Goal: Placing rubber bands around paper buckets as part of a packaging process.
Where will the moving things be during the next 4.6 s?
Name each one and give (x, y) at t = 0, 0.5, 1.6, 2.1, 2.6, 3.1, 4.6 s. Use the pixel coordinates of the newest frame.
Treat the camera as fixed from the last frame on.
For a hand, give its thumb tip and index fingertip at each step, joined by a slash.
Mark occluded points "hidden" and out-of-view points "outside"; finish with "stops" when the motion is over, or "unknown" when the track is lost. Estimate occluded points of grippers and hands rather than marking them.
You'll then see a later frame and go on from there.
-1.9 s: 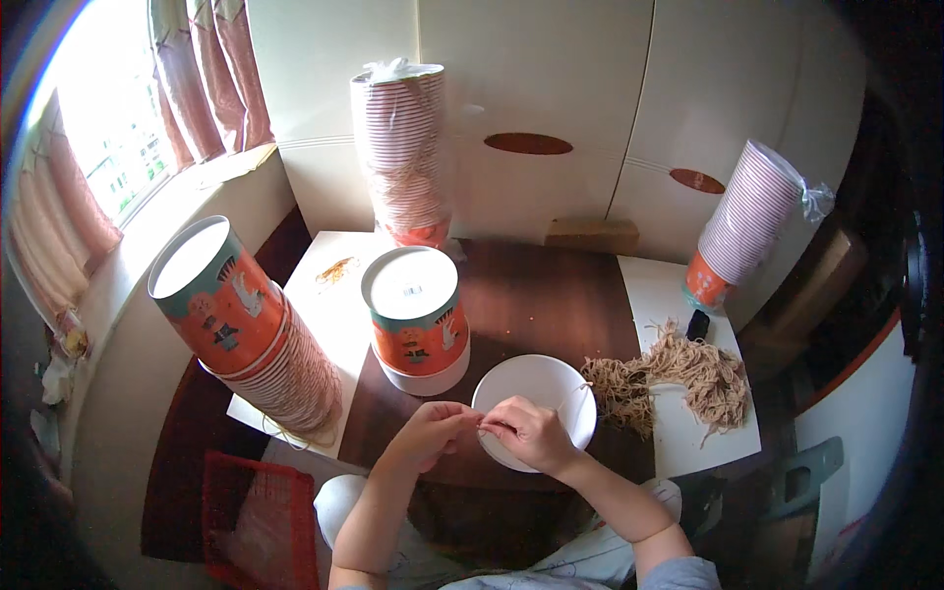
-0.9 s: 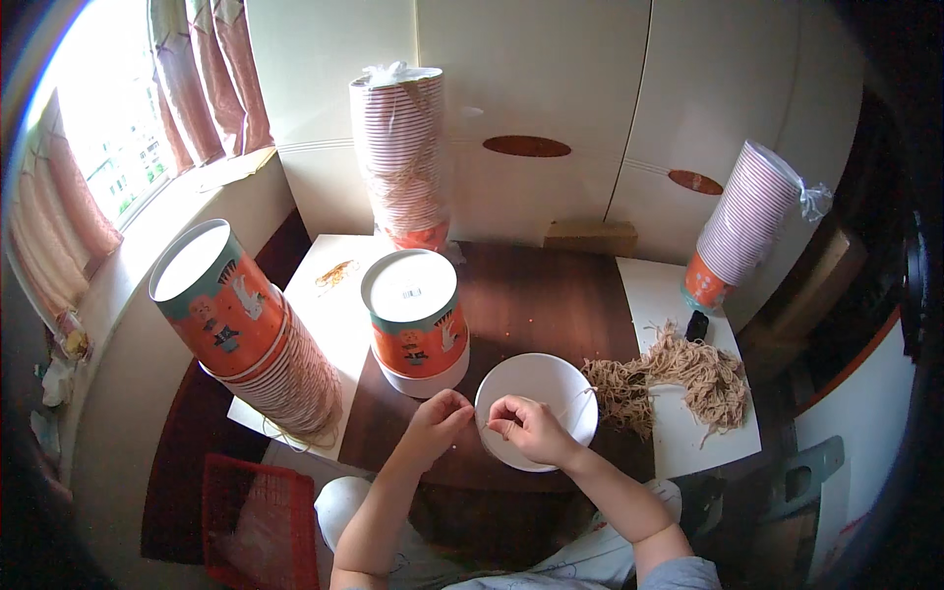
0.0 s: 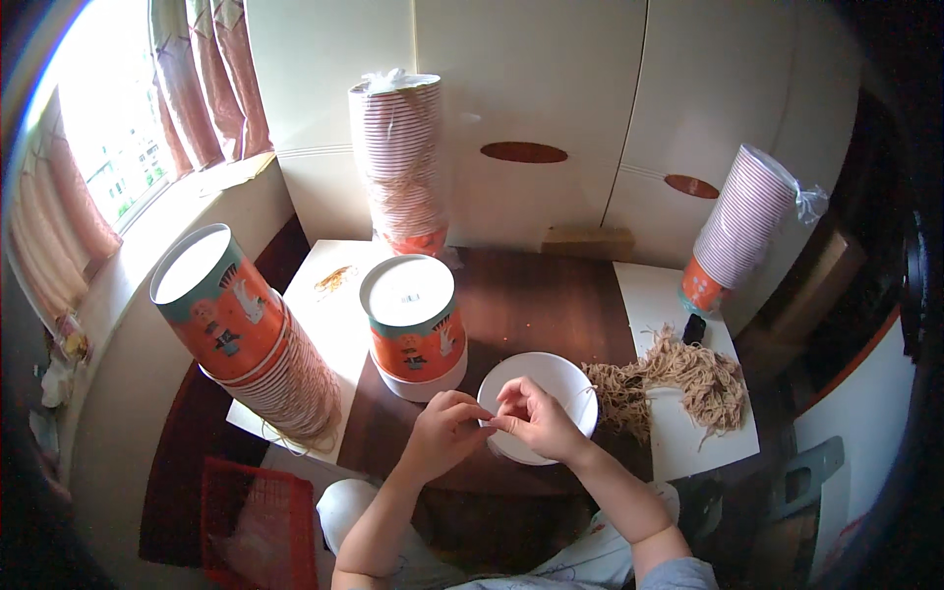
orange paper bucket: (538, 407) (539, 415) (538, 418) (536, 402) (531, 401) (155, 186) (171, 218)
piece of twine: (491, 420) (503, 418) (520, 426) (525, 425) (496, 479) (177, 326) (206, 331)
left hand: (488, 430)/(486, 414) (493, 433)/(484, 425) (498, 463)/(503, 453) (492, 435)/(499, 432) (462, 439)/(469, 431) (124, 272)/(115, 257) (170, 326)/(167, 315)
right hand: (494, 418)/(500, 405) (512, 406)/(527, 390) (537, 401)/(555, 386) (548, 409)/(566, 393) (524, 499)/(537, 483) (258, 401)/(236, 380) (243, 346)/(232, 340)

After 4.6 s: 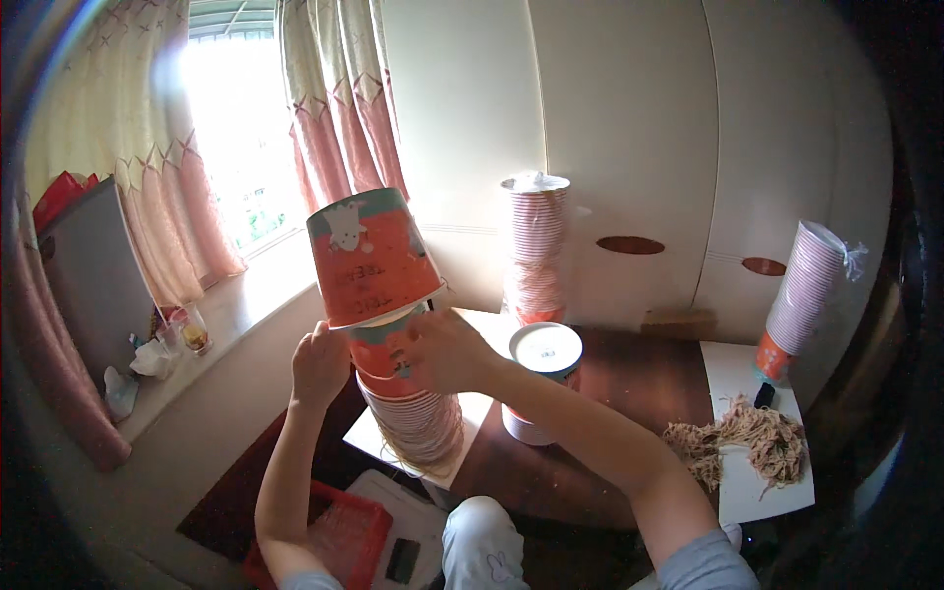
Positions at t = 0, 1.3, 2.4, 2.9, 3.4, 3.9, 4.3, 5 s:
orange paper bucket: (372, 260) (380, 289) (384, 329) (386, 336) stops
orange paper bucket: (546, 361) (546, 361) (546, 361) (548, 365) (557, 331) (574, 271) (638, 326) (632, 427)
piece of twine: (386, 351) (388, 396) hidden hidden hidden hidden hidden hidden
left hand: (340, 343)/(340, 334) (369, 290)/(358, 262) (440, 344)/(433, 313) (538, 368)/(540, 361) (539, 324)/(538, 318) (542, 266)/(534, 251) (545, 319)/(548, 312) (579, 421)/(594, 419)
right hand: (418, 367)/(408, 362) (412, 404)/(411, 392) (512, 495)/(496, 477) (633, 466)/(629, 456) (635, 469)/(632, 463) (635, 470)/(634, 466) (664, 441)/(660, 422) (692, 451)/(689, 413)

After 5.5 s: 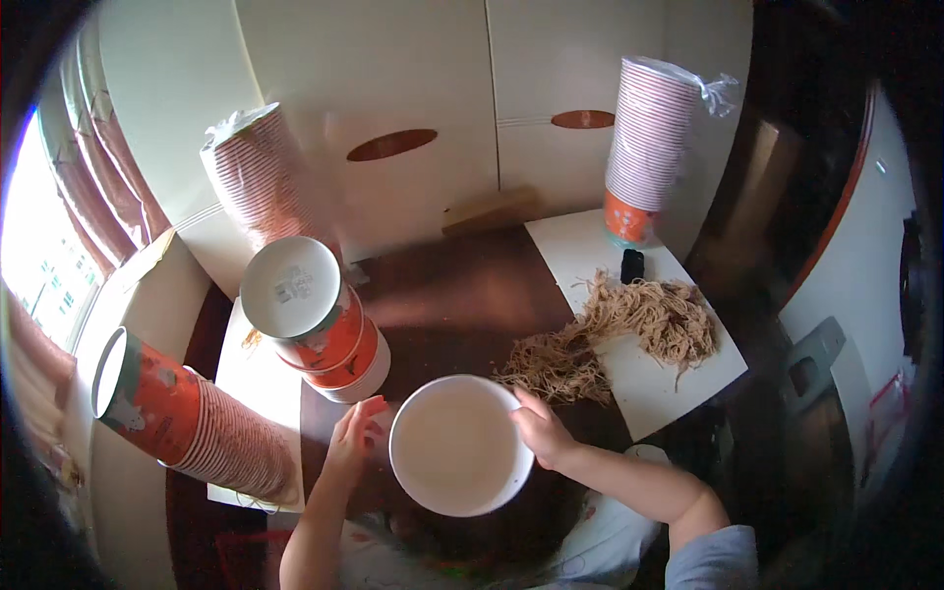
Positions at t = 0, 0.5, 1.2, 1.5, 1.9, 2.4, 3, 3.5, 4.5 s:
orange paper bucket: (460, 445) (438, 452) (453, 458) (483, 448) (491, 447) stops
piece of twine: hidden hidden (509, 387) (499, 306) (545, 227) (536, 241) (442, 431) (439, 433) (432, 437)
left hand: (369, 407)/(383, 400) (377, 438)/(381, 423) (391, 441)/(390, 423) (416, 444)/(413, 418) (433, 449)/(426, 420) (432, 434)/(422, 409) (431, 448)/(440, 427) (431, 451)/(439, 428) (427, 444)/(429, 436)
right hand: (509, 414)/(491, 396) (523, 371)/(519, 371) (505, 370)/(506, 368) (506, 307)/(506, 305) (535, 143)/(531, 141) (530, 144)/(530, 147) (444, 434)/(444, 429) stops

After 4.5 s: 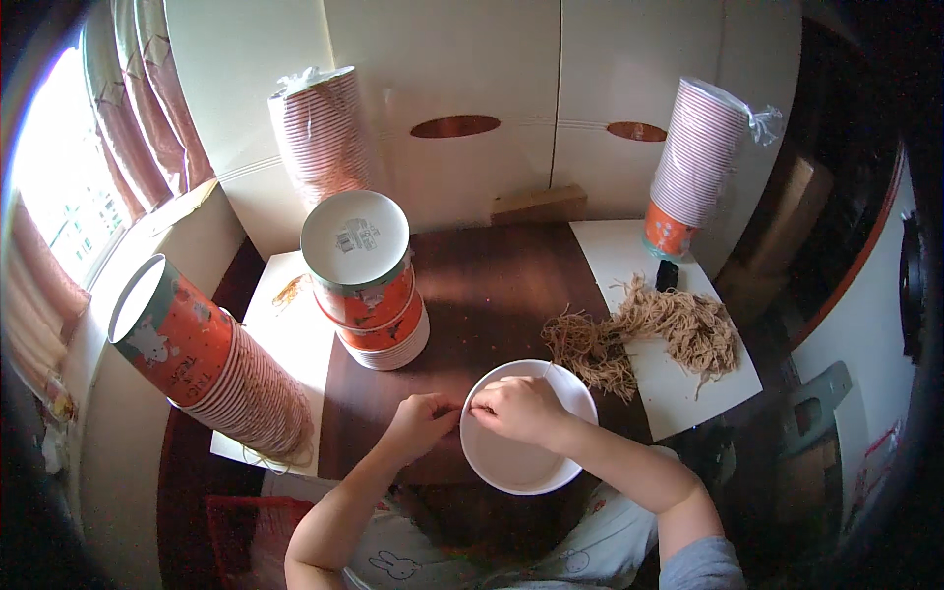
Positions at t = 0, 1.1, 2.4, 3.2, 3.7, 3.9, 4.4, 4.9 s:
piece of twine: (466, 409) (486, 389) (467, 392) (454, 400) (445, 420) (449, 414) (443, 418) (452, 409)
left hand: (459, 416)/(461, 409) (391, 376)/(395, 381) (465, 405)/(465, 401) (455, 404)/(449, 394) (442, 403)/(436, 397) (441, 421)/(442, 408) (445, 410)/(445, 396) (455, 411)/(450, 400)
right hand: (477, 410)/(477, 409) (607, 311)/(614, 296) (474, 389)/(454, 364) (457, 407)/(458, 387) (463, 407)/(462, 397) stops

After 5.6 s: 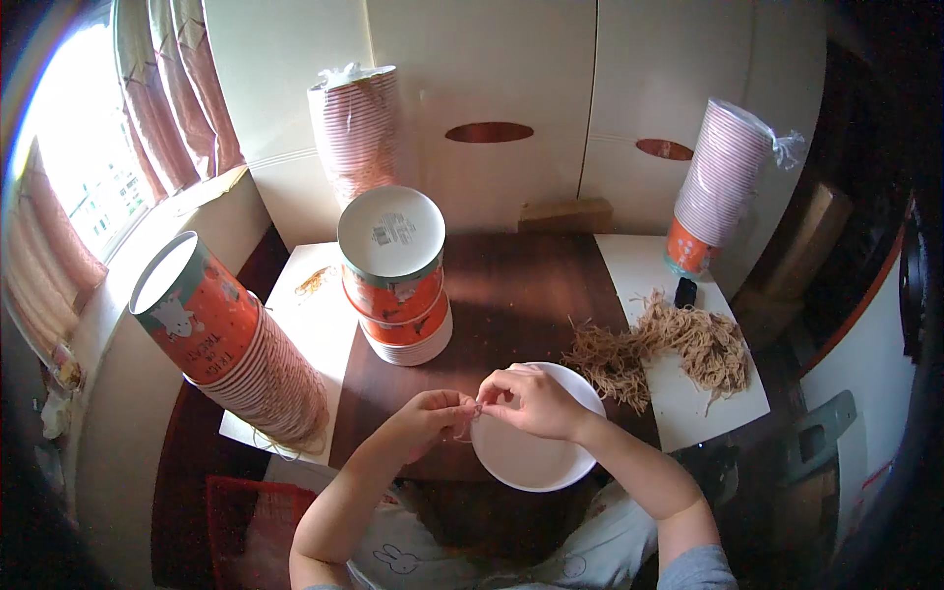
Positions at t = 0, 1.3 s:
left hand: (471, 406)/(476, 412) (462, 392)/(463, 397)

